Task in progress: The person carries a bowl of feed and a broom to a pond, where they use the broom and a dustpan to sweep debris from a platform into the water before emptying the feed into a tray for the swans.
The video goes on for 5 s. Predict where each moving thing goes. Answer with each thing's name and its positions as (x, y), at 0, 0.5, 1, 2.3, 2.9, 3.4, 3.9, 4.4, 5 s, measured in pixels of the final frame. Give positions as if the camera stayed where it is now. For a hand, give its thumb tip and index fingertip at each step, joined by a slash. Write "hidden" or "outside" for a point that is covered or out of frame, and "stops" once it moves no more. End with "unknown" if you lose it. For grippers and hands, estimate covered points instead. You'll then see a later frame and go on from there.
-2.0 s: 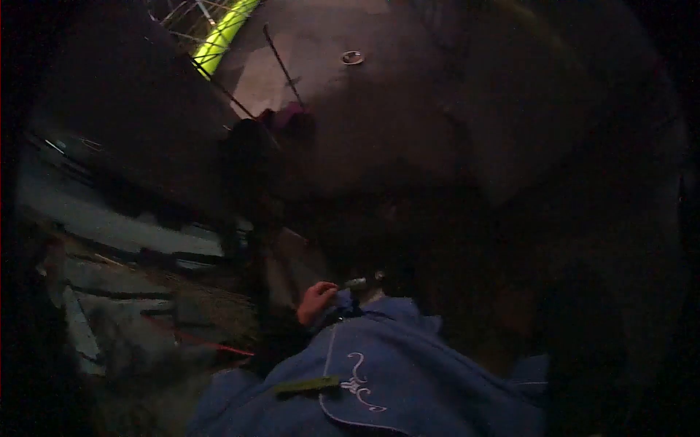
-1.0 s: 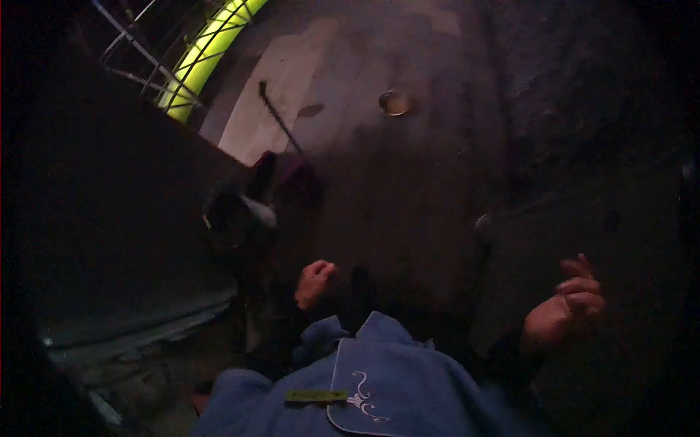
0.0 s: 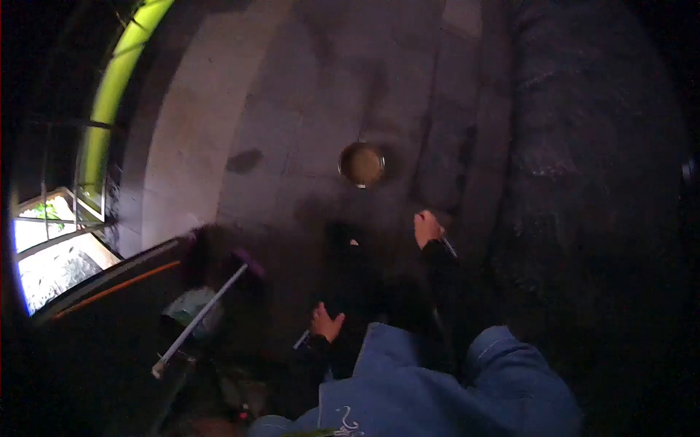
steel bowl of feed pellets: (362, 164) (362, 164) (356, 164) (230, 334) (146, 261) (91, 214) (90, 231) (100, 260) (220, 414)
purple long-handled dustpan: (245, 269) (245, 269) (245, 269) (245, 269) (245, 269) (245, 269) (138, 348) (112, 399) (171, 355)
purple broom with orange handle: (131, 282) (131, 282) (131, 282) (131, 282) (131, 282) (131, 282) (131, 282) (131, 282) (128, 266)
left hand: (341, 312)/(327, 300) (349, 282)/(338, 273) (352, 264)/(343, 259) (215, 398)/(219, 367) (166, 328)/(168, 308) (111, 286)/(120, 266) (124, 306)/(131, 286) (128, 319)/(133, 300) (221, 393)/(221, 378)
right hand: (421, 208)/(422, 210) (382, 182)/(387, 181) (372, 177)/(373, 178) (265, 317)/(269, 308) (180, 404)/(178, 386) (138, 325)/(145, 304) (138, 336)/(143, 320) (101, 387)/(102, 381) (67, 325)/(64, 336)

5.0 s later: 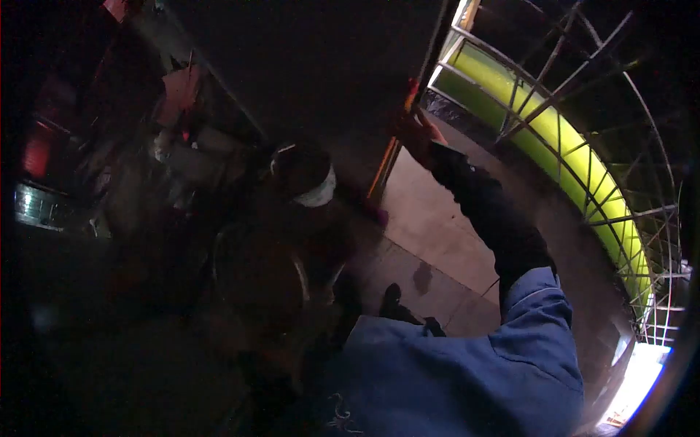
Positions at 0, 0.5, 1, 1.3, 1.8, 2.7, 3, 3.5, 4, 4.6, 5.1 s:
steel bowl of feed pellets: (260, 282) (279, 259) (335, 236) (359, 236) (426, 242) (490, 71) (460, 31) outside outside outside outside
purple long-handled dustpan: (326, 257) (339, 247) (333, 298) (338, 304) (349, 307) (419, 194) (388, 155) (377, 120) (372, 91) (390, 37) (402, 24)
purple broom with orange handle: (389, 153) (406, 174) (438, 266) (437, 293) (465, 287) (492, 184) (461, 134) (450, 113) (447, 82) (425, 51) (428, 23)
left hand: (297, 317)/(306, 313) (297, 294)/(306, 293) (341, 269)/(350, 273) (349, 265)/(359, 268) (406, 267)/(404, 272) (491, 91)/(490, 94) (463, 47)/(463, 47) (427, 6)/(428, 6) outside outside outside
right hand: (404, 135)/(396, 117) (403, 148)/(407, 146) (476, 296)/(479, 296) (465, 350)/(470, 345) (481, 344)/(486, 342) (546, 186)/(546, 188) (522, 120)/(519, 121) (509, 84)/(510, 88) (465, 29)/(464, 33) outside outside

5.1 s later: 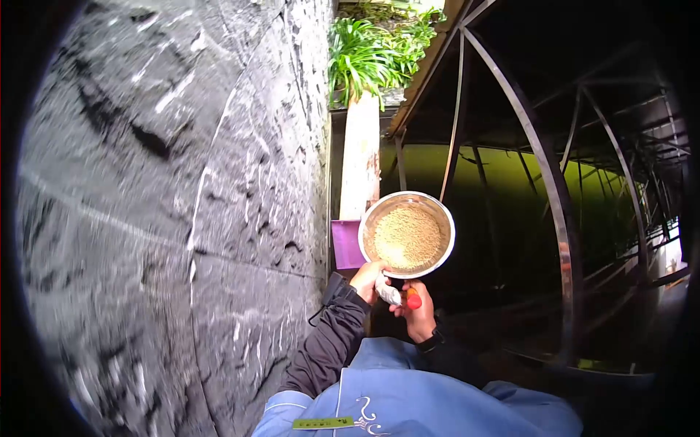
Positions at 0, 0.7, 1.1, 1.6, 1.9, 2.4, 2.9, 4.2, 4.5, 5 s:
steel bowl of feed pellets: (407, 234) (385, 91) (368, 43) (368, 22) (379, 15) (401, 5) outside (522, 41) (533, 46) (529, 45)
purple long-handled dustpan: (347, 245) (347, 107) (340, 56) (342, 34) (370, 27) (386, 9) outside (513, 30) (529, 34) (539, 47)
purple broom with orange handle: (411, 296) (388, 121) (366, 69) (367, 36) (389, 22) outside (424, 1) (507, 20) (525, 31) (545, 49)
left hand: (389, 265)/(390, 268) (374, 107)/(371, 110) (361, 53)/(361, 56) (363, 31)/(365, 33) (369, 22)/(371, 24) (393, 7)/(390, 7) outside (514, 36)/(514, 41) (525, 41)/(526, 45) (524, 41)/(524, 44)
right hand: (414, 282)/(405, 288) (387, 130)/(382, 135) (366, 72)/(362, 77) (372, 37)/(368, 40) (398, 23)/(393, 26) outside/(412, 1) (430, 1)/(431, 1) (509, 21)/(513, 21) (534, 33)/(537, 33) (561, 52)/(564, 55)

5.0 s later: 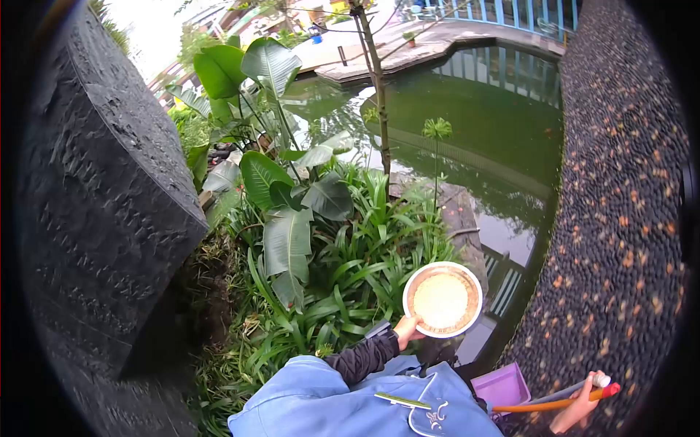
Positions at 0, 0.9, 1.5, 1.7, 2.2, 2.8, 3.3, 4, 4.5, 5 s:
steel bowl of feed pellets: (442, 299) (453, 165) (462, 127) (455, 121) (416, 98) (363, 101) (332, 87) (307, 90) (297, 83) (290, 82)
purple long-handled dustpan: (500, 389) (521, 139) (475, 107) (465, 103) (427, 86) (364, 81) (332, 70) (304, 69) (301, 67) (291, 73)
purple broom with orange handle: (530, 406) (538, 148) (485, 110) (475, 104) (437, 81) (376, 74) (342, 65) (312, 64) (304, 65) (297, 66)
left hand: (423, 319)/(427, 315) (448, 173)/(448, 175) (459, 131)/(459, 134) (453, 124)/(452, 127) (416, 100)/(415, 103) (366, 100)/(367, 104) (334, 84)/(335, 88) (309, 89)/(311, 92) (297, 84)/(300, 86) (287, 85)/(290, 87)
right hand: (595, 376)/(602, 368) (562, 133)/(564, 130) (497, 102)/(498, 97) (487, 95)/(487, 90) (444, 69)/(443, 66) (380, 68)/(379, 65) (345, 63)/(344, 59) (310, 61)/(309, 60) (305, 60)/(305, 58) (300, 61)/(300, 59)

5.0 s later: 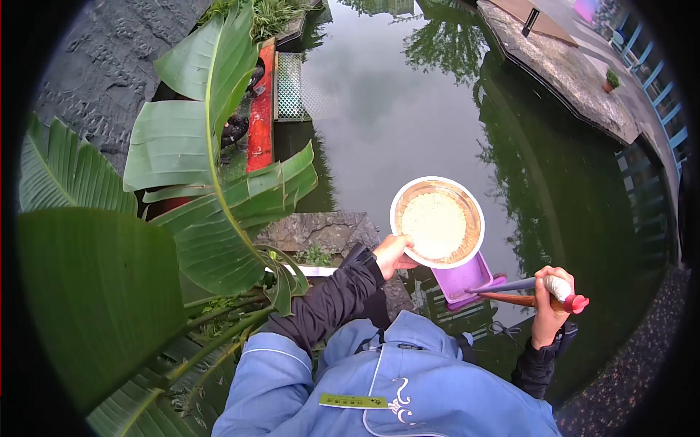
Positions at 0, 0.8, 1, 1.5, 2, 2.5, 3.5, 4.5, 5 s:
steel bowl of feed pellets: (436, 222) (221, 175) (212, 189) (211, 212) (207, 223) (222, 223) (218, 246) (208, 254) (193, 242)
purple long-handled dustpan: (464, 280) (276, 130) (231, 115) (185, 108) (172, 124) (172, 144) (183, 180) (197, 179) (204, 177)
purple broom with orange handle: (511, 298) (307, 119) (253, 101) (204, 90) (182, 107) (178, 127) (179, 150) (189, 144) (192, 144)
left hand: (414, 243)/(419, 239) (217, 195)/(223, 193) (211, 207)/(217, 206) (211, 226)/(217, 225) (208, 234)/(212, 233) (228, 224)/(231, 223) (222, 248)/(225, 248) (206, 266)/(211, 269) (195, 245)/(199, 247)
right hand: (541, 281)/(552, 270) (317, 105)/(316, 90) (259, 96)/(255, 86) (210, 82)/(207, 73) (181, 95)/(179, 89) (172, 112)/(171, 111) (160, 136)/(160, 133) stops

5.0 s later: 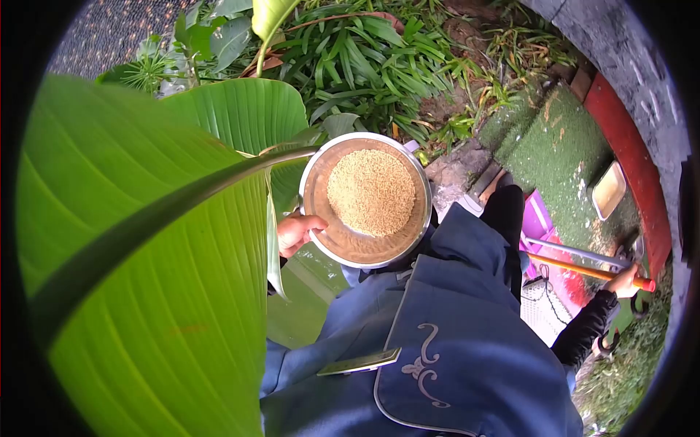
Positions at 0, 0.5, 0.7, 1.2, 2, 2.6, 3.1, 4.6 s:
steel bowl of feed pellets: (365, 200) (340, 235) (370, 196) (418, 184) (458, 179) (448, 178) (459, 181) (477, 158)
purple long-handled dustpan: (536, 222) (537, 216) (540, 212) (539, 203) (537, 138) (535, 144) (526, 141) (532, 147)
purple broom with orange handle: (574, 268) (582, 252) (585, 255) (584, 250) (545, 162) (514, 166) (521, 161) (552, 152)
left hand: (323, 225)/(327, 220) (311, 255)/(316, 250) (345, 226)/(348, 224) (394, 208)/(393, 211) (424, 205)/(429, 199) (415, 214)/(418, 207) (394, 202)/(399, 194) (301, 265)/(302, 270)
right hand: (637, 261)/(636, 265) (644, 236)/(644, 240) (644, 244)/(643, 246) (644, 238)/(643, 242) (516, 159)/(520, 148) (500, 166)/(500, 151) (507, 167)/(503, 153) (527, 157)/(525, 140)

